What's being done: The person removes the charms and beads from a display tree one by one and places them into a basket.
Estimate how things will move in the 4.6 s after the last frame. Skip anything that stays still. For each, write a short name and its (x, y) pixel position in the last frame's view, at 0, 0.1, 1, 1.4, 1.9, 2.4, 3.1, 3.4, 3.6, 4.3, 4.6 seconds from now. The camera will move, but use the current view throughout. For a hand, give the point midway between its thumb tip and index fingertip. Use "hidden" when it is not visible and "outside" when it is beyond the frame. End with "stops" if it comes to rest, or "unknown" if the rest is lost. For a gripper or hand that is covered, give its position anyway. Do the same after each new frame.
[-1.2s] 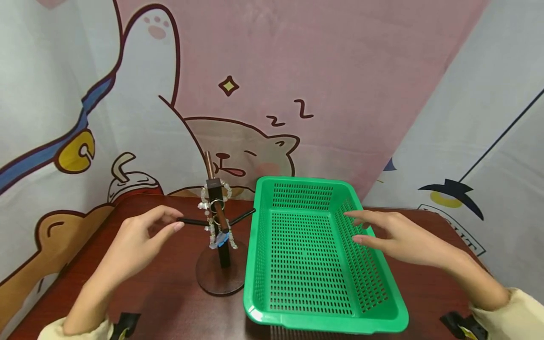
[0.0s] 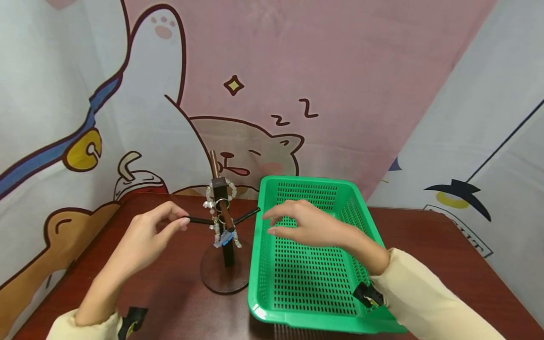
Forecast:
keyring with blue charm: (224, 227) (224, 227) (224, 227) (223, 227) (224, 227) (231, 233) (233, 241) (236, 245) (237, 245) (260, 237) (274, 228)
right hand: (272, 228) (264, 228) (234, 209) (235, 207) (236, 208) (242, 216) (248, 228) (250, 233) (252, 235) (274, 226) (287, 218)

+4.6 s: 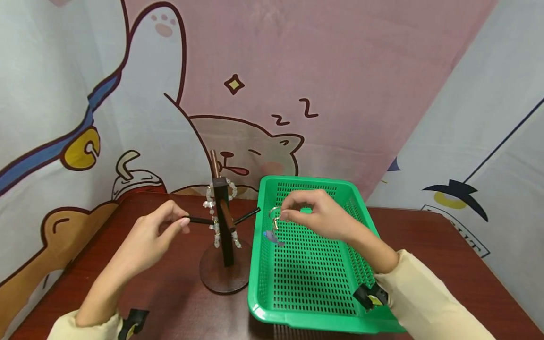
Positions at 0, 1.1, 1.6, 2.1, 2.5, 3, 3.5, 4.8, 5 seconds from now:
keyring with blue charm: (275, 228) (292, 229) (292, 234) (290, 252) stops
right hand: (288, 218) (306, 221) (304, 228) (302, 227) (300, 225) (291, 226) (272, 233) (241, 241) (241, 241)

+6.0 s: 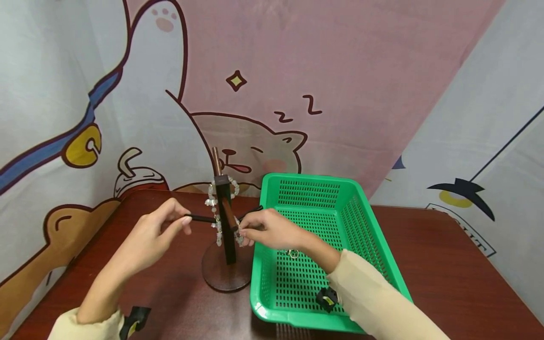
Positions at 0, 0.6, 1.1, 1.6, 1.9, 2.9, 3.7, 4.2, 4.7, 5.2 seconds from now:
clear bead bracelet: (242, 234) (243, 229) (250, 224) (262, 217) (269, 214) (286, 226) (279, 250) stops
right hand: (245, 236) (250, 233) (258, 227) (271, 220) (279, 217) (298, 228) (295, 226) (274, 215) (262, 214) (264, 216)

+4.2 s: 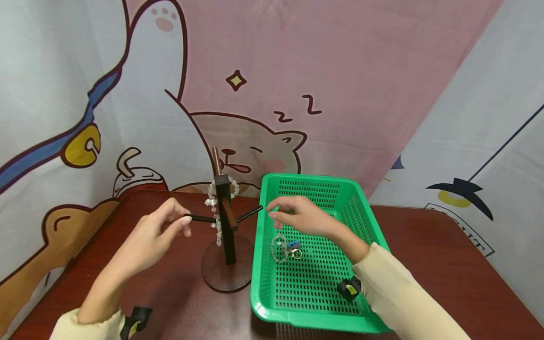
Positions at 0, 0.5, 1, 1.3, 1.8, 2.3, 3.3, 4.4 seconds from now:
left hand: (195, 219) (195, 220) (193, 219) (189, 215) (197, 219) (220, 220) (202, 208) (194, 184)
right hand: (274, 215) (262, 213) (264, 215) (264, 215) (265, 218) (265, 218) (273, 225) (278, 230)

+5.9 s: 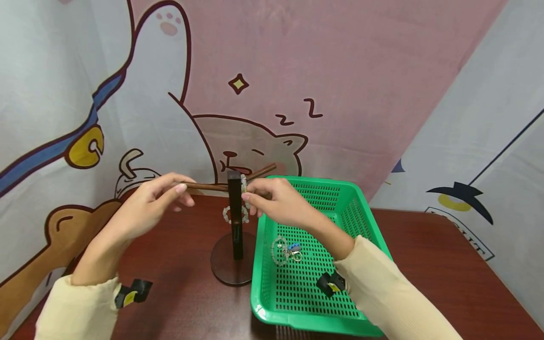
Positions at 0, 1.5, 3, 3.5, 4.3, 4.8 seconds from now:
pale bead bracelet: (244, 193) (252, 187) (279, 181) (290, 192) (293, 226) (290, 236)
right hand: (248, 201) (262, 191) (294, 181) (303, 191) (305, 225) (304, 232)

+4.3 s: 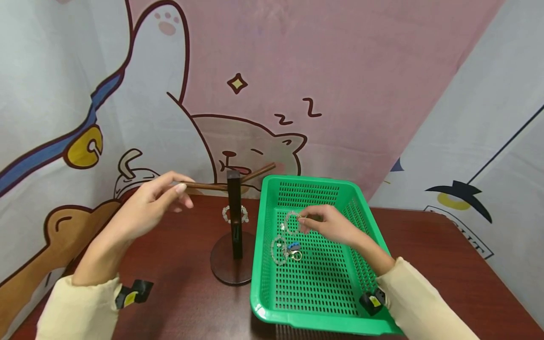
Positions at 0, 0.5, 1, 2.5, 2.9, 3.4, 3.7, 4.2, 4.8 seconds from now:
pale bead bracelet: (292, 225) (289, 235) (283, 247) stops
left hand: (197, 185) (196, 185) (196, 186) (196, 186) (196, 186) (197, 186) (203, 190) (234, 235) (243, 243)
right hand: (304, 224) (303, 231) (305, 230) (281, 178) (274, 171) stops

